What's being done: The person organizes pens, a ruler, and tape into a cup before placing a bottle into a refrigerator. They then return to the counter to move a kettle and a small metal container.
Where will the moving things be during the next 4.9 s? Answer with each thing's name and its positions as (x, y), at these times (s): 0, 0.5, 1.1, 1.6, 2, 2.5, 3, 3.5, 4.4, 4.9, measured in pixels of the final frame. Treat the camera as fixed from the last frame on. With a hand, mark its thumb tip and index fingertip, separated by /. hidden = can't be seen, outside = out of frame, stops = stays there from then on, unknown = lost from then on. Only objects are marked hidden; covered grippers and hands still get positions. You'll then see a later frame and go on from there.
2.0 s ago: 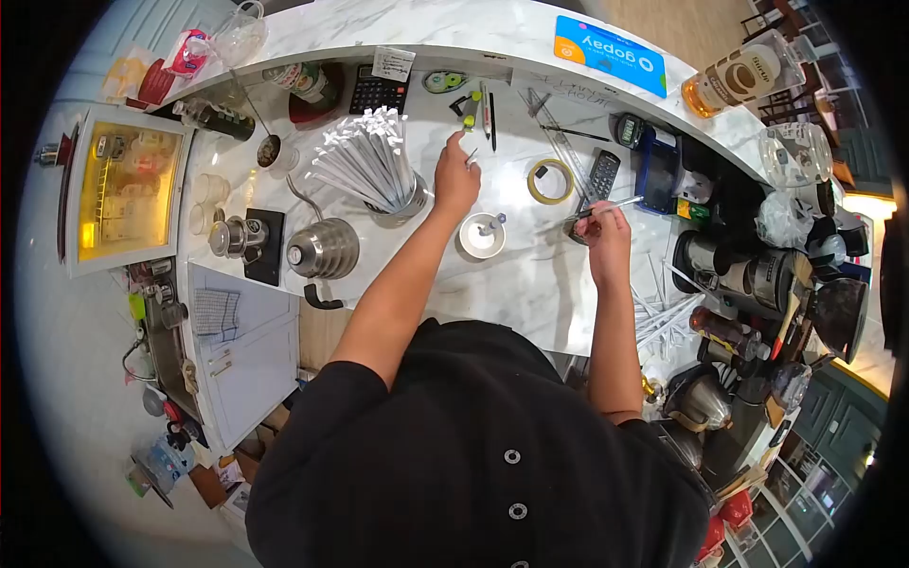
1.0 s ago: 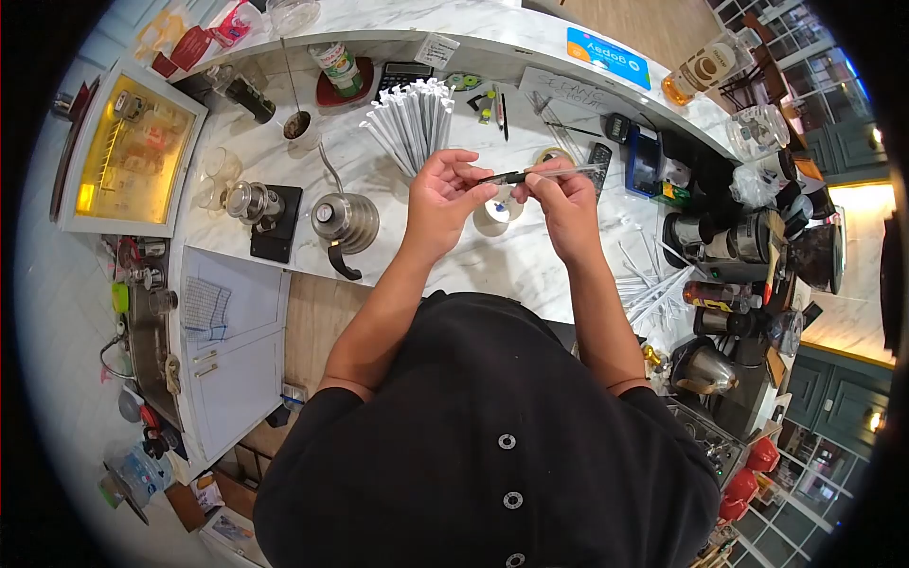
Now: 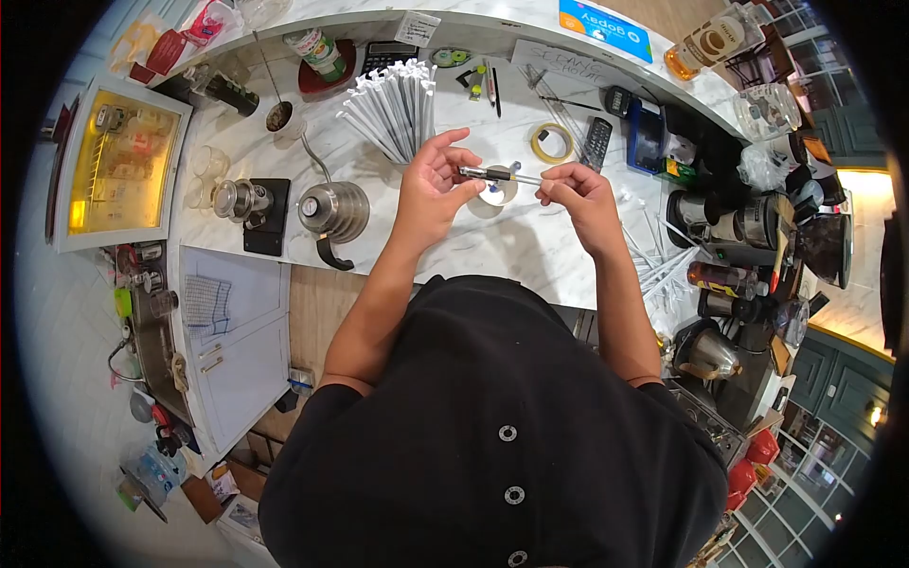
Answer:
clear pen with black grip: (508, 176) (523, 155) (515, 170) stops
clear pen cap with black clip: (473, 172) (514, 133) (523, 165) stops
white marker: (490, 84) (490, 84) (490, 84) (490, 84) (498, 91) (556, 122) (610, 150) (579, 183) (530, 208) (544, 224)
black marker cap: hidden hidden hidden hidden hidden hidden (507, 123) (488, 182) (472, 196) (495, 207)
left hand: (484, 186)/(468, 133) (497, 166)/(478, 122) (477, 146)/(470, 135) (469, 95)/(460, 84) (471, 95)/(468, 82) (466, 89)/(460, 86) (502, 134)/(500, 125) (485, 197)/(484, 177) (468, 203)/(471, 194) (498, 205)/(496, 202)
right hand: (547, 186)/(541, 178) (524, 172)/(527, 167) (541, 144)/(543, 142) (489, 86)/(493, 87) (504, 101)/(517, 106) (558, 131)/(558, 136) (580, 145)/(585, 143) (535, 189)/(545, 177) (552, 218)/(546, 208) (545, 237)/(543, 222)

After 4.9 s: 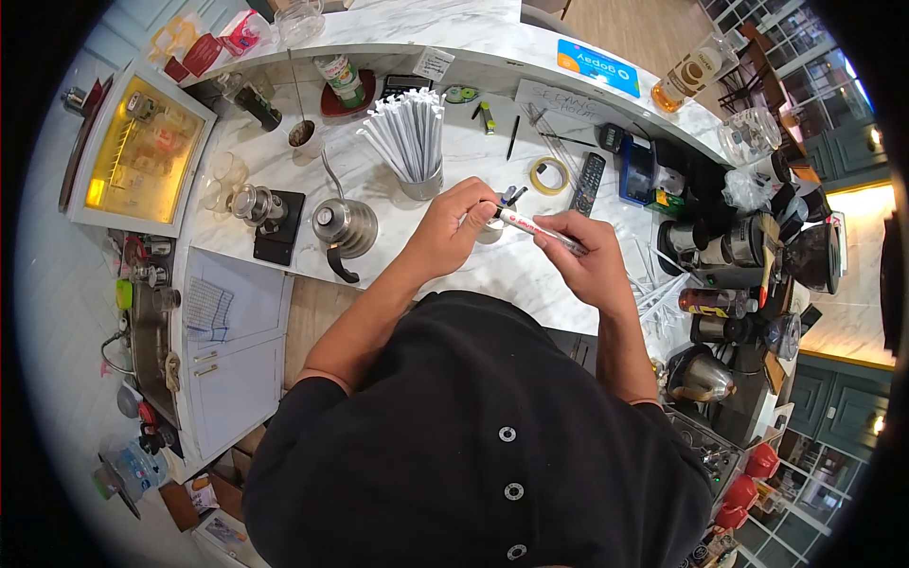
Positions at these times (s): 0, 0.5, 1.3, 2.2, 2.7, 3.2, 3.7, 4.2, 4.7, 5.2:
white marker: (537, 230) (518, 217) (509, 209) stops
black marker cap: (494, 212) (493, 194) hidden (521, 199) stops
black pen: (513, 138) (513, 138) (513, 138) (513, 138) (513, 138) (519, 123) (510, 148) (501, 168) (498, 179) (476, 221)
black pen cap: (477, 111) (477, 111) (477, 111) (477, 111) (479, 103) (593, 177) (600, 183) (607, 200) (585, 168) (526, 209)
left hand: (497, 209)/(495, 210) (499, 201)/(492, 197) (479, 216)/(474, 207) (452, 218)/(447, 211) (461, 211)/(459, 202) (517, 140)/(526, 136) (510, 159)/(514, 160) (503, 168)/(504, 167) (503, 181)/(502, 172) (480, 227)/(479, 216)
right hand: (538, 239)/(536, 227) (523, 230)/(525, 220) (515, 209)/(522, 203) (482, 113)/(477, 113) (483, 112)/(482, 103) (586, 180)/(588, 179) (594, 185)/(595, 184) (602, 202)/(603, 199) (596, 177)/(592, 165) (522, 217)/(521, 204)

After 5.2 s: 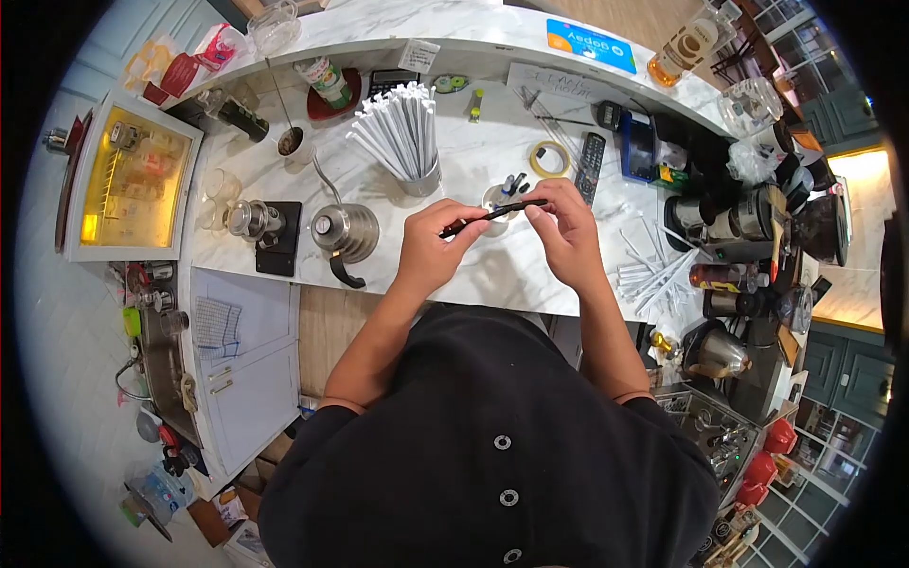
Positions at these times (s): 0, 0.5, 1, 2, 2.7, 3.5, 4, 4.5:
black pen: (480, 219) (496, 241) (526, 259) (534, 258) (517, 197) stops
black pen cap: (531, 203) (533, 234) (547, 253) hidden (524, 185) (525, 194) stops
roll of yellowish tape: (548, 159) (548, 159) (548, 159) (548, 159) (548, 159) (542, 179) (541, 216) (539, 218)
small black sharpener: (541, 152) (541, 152) (541, 152) (541, 152) (541, 152) (541, 152) (540, 176) (537, 204)
left hand: (484, 225)/(482, 213) (504, 248)/(497, 236) (528, 268)/(524, 255) (537, 265)/(537, 257) (502, 215)/(494, 200) (490, 220)/(485, 208) (486, 235)/(478, 222) (488, 233)/(481, 216)
right hand: (528, 212)/(526, 198) (531, 242)/(531, 235) (551, 261)/(555, 255) (551, 262)/(557, 258) (528, 195)/(536, 186) (548, 196)/(550, 196) (543, 212)/(547, 211) (543, 212)/(540, 201)

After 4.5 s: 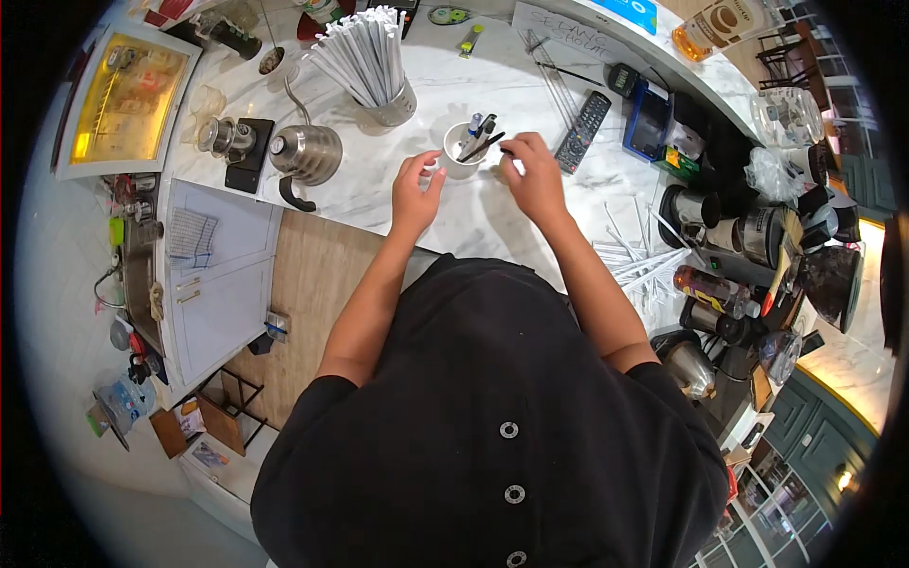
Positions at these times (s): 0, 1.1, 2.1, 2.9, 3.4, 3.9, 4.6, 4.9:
small black sharpener: (507, 152) (464, 156) stops
thin black brush: (571, 74) (571, 74) (571, 74) (571, 74) (571, 74) (567, 72) (601, 89) (572, 129)
left hand: (443, 173)/(440, 154) (454, 167)/(451, 150) (456, 165)/(453, 150) (456, 168)/(454, 150) (440, 173)/(420, 147) (456, 89)/(451, 77) (446, 123)/(442, 114) (436, 153)/(429, 137)
right hand: (507, 161)/(505, 147) (491, 133)/(498, 122) (477, 129)/(483, 111) (482, 133)/(478, 113) (545, 123)/(549, 116) (584, 83)/(582, 74) (606, 97)/(606, 93) (583, 139)/(594, 128)

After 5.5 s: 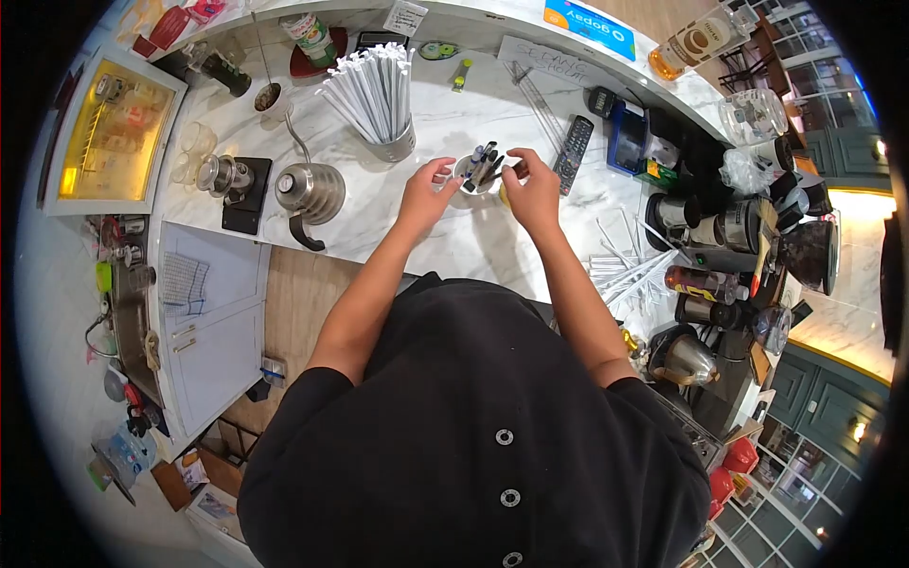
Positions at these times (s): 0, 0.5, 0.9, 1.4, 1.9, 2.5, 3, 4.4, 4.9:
clear plastic ruler: (540, 108) (540, 108) (540, 98) (517, 101) (588, 124) (547, 129) (542, 136) (537, 155) (537, 151)
left hand: (460, 179)/(452, 159) (454, 175)/(451, 160) (440, 164)/(437, 156) (442, 161)/(439, 152) (462, 167)/(458, 150) (466, 165)/(454, 136) (475, 159)/(467, 131) (470, 166)/(465, 149) (446, 172)/(440, 156)
right hand: (506, 171)/(509, 157) (508, 170)/(522, 149) (537, 107)/(549, 97) (531, 113)/(538, 101) (577, 131)/(593, 110) (530, 146)/(554, 119) (526, 157)/(547, 123) (514, 168)/(531, 140) (548, 178)/(552, 152)

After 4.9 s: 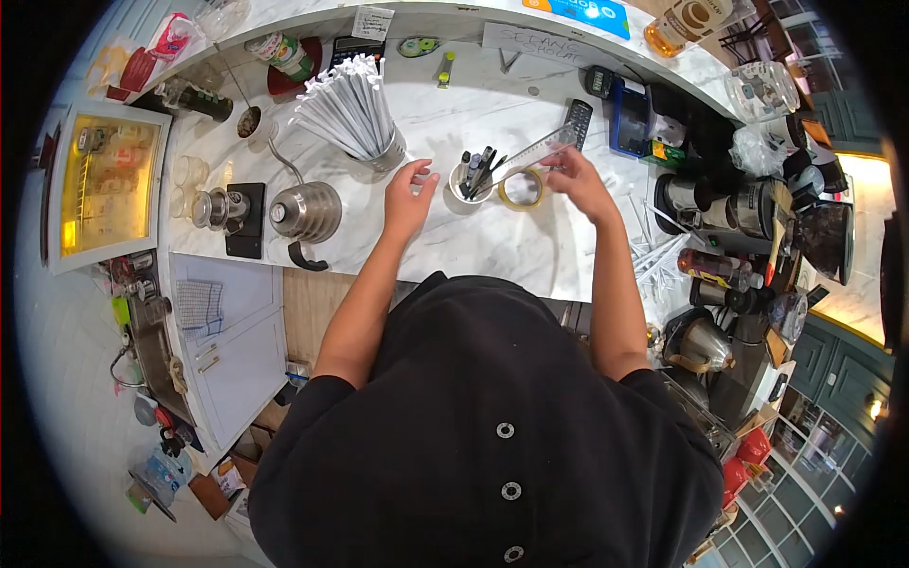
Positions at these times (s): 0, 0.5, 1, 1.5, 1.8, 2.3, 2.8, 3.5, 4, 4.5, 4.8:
small metal tweezers: (508, 61) (509, 60) (523, 95) (509, 208) (493, 187) hidden hidden hidden hidden hidden hidden
small metal clip: (534, 91) (534, 91) (534, 91) (534, 91) (534, 91) (534, 91) (534, 91) (534, 90) (552, 152) (478, 189) (477, 192)
left hand: (438, 179)/(430, 163) (431, 178)/(423, 167) (437, 185)/(430, 171) (458, 193)/(449, 175) (460, 194)/(449, 175) (458, 194)/(449, 174) (433, 195)/(429, 181) (426, 189)/(420, 178) (434, 196)/(429, 184) (444, 198)/(439, 183) (431, 198)/(428, 184)
right hand: (546, 176)/(548, 146) (507, 78)/(509, 60) (526, 109)/(529, 105) (521, 205)/(523, 206) (504, 185)/(508, 183) (505, 193)/(509, 192) (542, 161)/(549, 155) (535, 103)/(536, 90) (548, 151)/(551, 148) (483, 196)/(482, 188) (482, 200)/(481, 189)

